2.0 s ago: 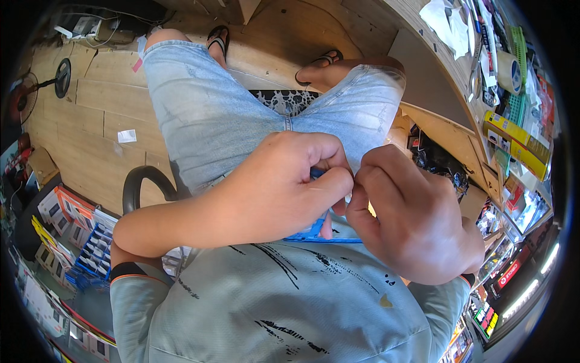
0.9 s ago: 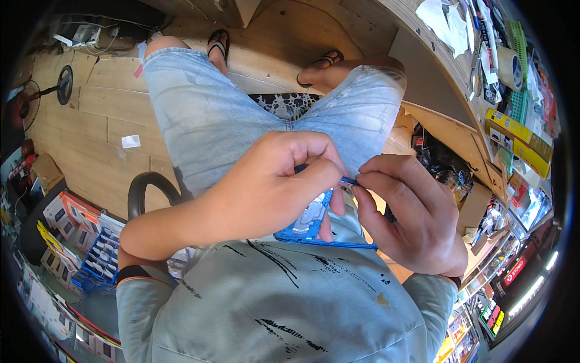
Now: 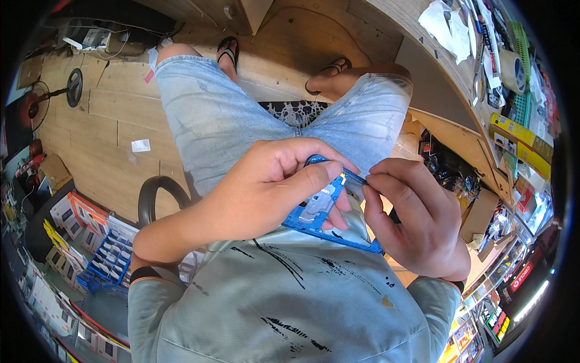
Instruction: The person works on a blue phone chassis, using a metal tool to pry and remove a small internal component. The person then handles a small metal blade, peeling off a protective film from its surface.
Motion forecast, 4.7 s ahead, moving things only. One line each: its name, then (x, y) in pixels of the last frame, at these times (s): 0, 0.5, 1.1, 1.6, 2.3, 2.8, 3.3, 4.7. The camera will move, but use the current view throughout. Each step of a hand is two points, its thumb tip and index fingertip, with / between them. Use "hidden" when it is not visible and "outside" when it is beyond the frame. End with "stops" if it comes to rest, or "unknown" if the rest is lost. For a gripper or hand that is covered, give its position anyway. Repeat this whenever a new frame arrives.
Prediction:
blue phone chassis: (332, 200) (335, 199) (334, 199) (336, 202) (339, 202) (339, 203) (340, 209) (340, 200)
left hand: (338, 168)/(356, 174) (340, 170)/(359, 173) (339, 180)/(358, 173) (343, 180)/(359, 176) (344, 179)/(362, 176) (339, 187)/(357, 179) (341, 194)/(353, 190) (340, 179)/(358, 175)
right hand: (374, 191)/(382, 178) (366, 189)/(377, 173) (363, 181)/(370, 174) (366, 179)/(373, 174) (365, 180)/(374, 175) (370, 188)/(377, 177) (374, 197)/(373, 189) (368, 204)/(386, 179)

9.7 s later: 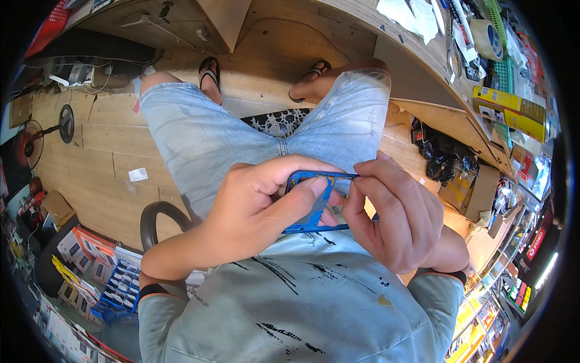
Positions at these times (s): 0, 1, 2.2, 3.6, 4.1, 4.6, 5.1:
left hand: (312, 187)/(333, 175) (318, 186)/(335, 176) (316, 156)/(341, 165) (325, 247)/(327, 149) (324, 261)/(327, 155) (326, 266)/(331, 158) (326, 268)/(329, 155)
right hand: (353, 185)/(371, 175) (366, 181)/(376, 173) (361, 171)/(362, 159) (336, 183)/(331, 173) (330, 189)/(328, 185) stops

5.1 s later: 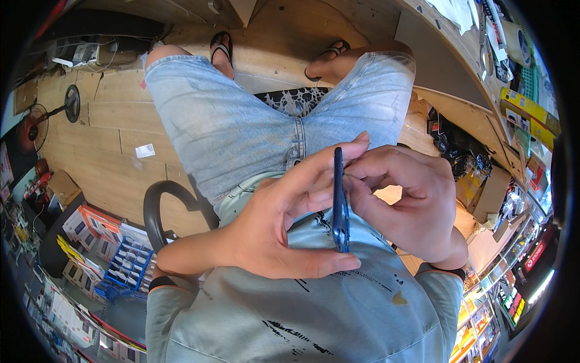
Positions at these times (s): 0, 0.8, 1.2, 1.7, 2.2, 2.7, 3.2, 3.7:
left hand: (343, 270)/(357, 143) (342, 274)/(359, 139) (345, 263)/(359, 137) (345, 264)/(360, 140) (343, 262)/(359, 139) (347, 260)/(352, 132) stops
right hand: (355, 183)/(356, 178) (355, 179)/(357, 166) (355, 178)/(360, 170) (356, 179)/(364, 170) (357, 177)/(361, 168) (355, 176)/(359, 166) stops

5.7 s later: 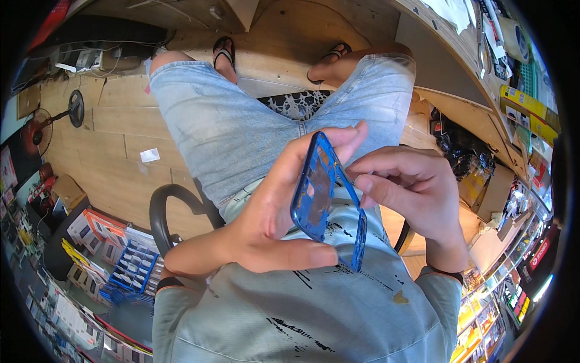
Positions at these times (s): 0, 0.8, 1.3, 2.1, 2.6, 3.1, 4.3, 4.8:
blue phone chassis: (328, 198) (328, 205) (313, 194) (341, 205) (338, 209) (329, 210) (318, 182) (313, 178)
left hand: (337, 260)/(341, 122) (326, 212)/(350, 141) (340, 190)/(346, 170) (336, 193)/(344, 176) (319, 217)/(341, 180) (326, 243)/(331, 177) (323, 189)/(320, 182) (330, 196)/(323, 173)
right hand: (366, 183)/(358, 171) (359, 193)/(350, 184) (349, 196)/(347, 181) (361, 190)/(360, 173) (361, 192)/(362, 178) (357, 187)/(360, 175) (349, 183)/(352, 168) (349, 178)/(350, 165)

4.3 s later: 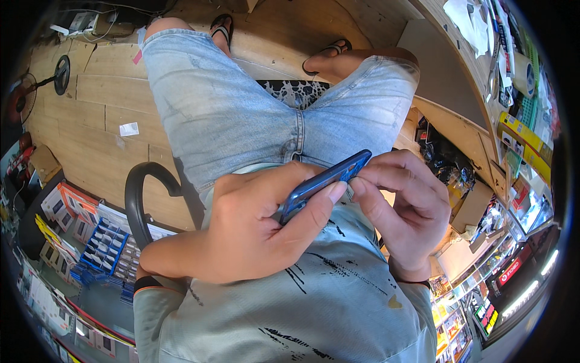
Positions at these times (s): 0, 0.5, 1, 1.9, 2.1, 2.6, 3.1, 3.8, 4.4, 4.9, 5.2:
blue phone chassis: (324, 183) (317, 178) (311, 177) (302, 180) (301, 176) (300, 170) (299, 174) (302, 174) (287, 144) (314, 170) (317, 204)
left hand: (331, 192)/(327, 183) (333, 198)/(328, 173) (331, 192)/(329, 172) (331, 204)/(338, 181) (329, 199)/(335, 177) (326, 192)/(328, 173) (331, 202)/(334, 168) (336, 203)/(335, 173) (319, 147)/(328, 125) (303, 168)/(314, 120) (306, 173)/(311, 147)
right hand: (356, 187)/(362, 173) (354, 182)/(359, 169) (352, 182)/(355, 167) (350, 187)/(345, 174) (348, 181)/(339, 171) (349, 193)/(341, 167) (347, 202)/(344, 173) (349, 203)/(344, 177) (342, 181)/(358, 151) (371, 175)/(375, 158) (373, 179)/(378, 160)

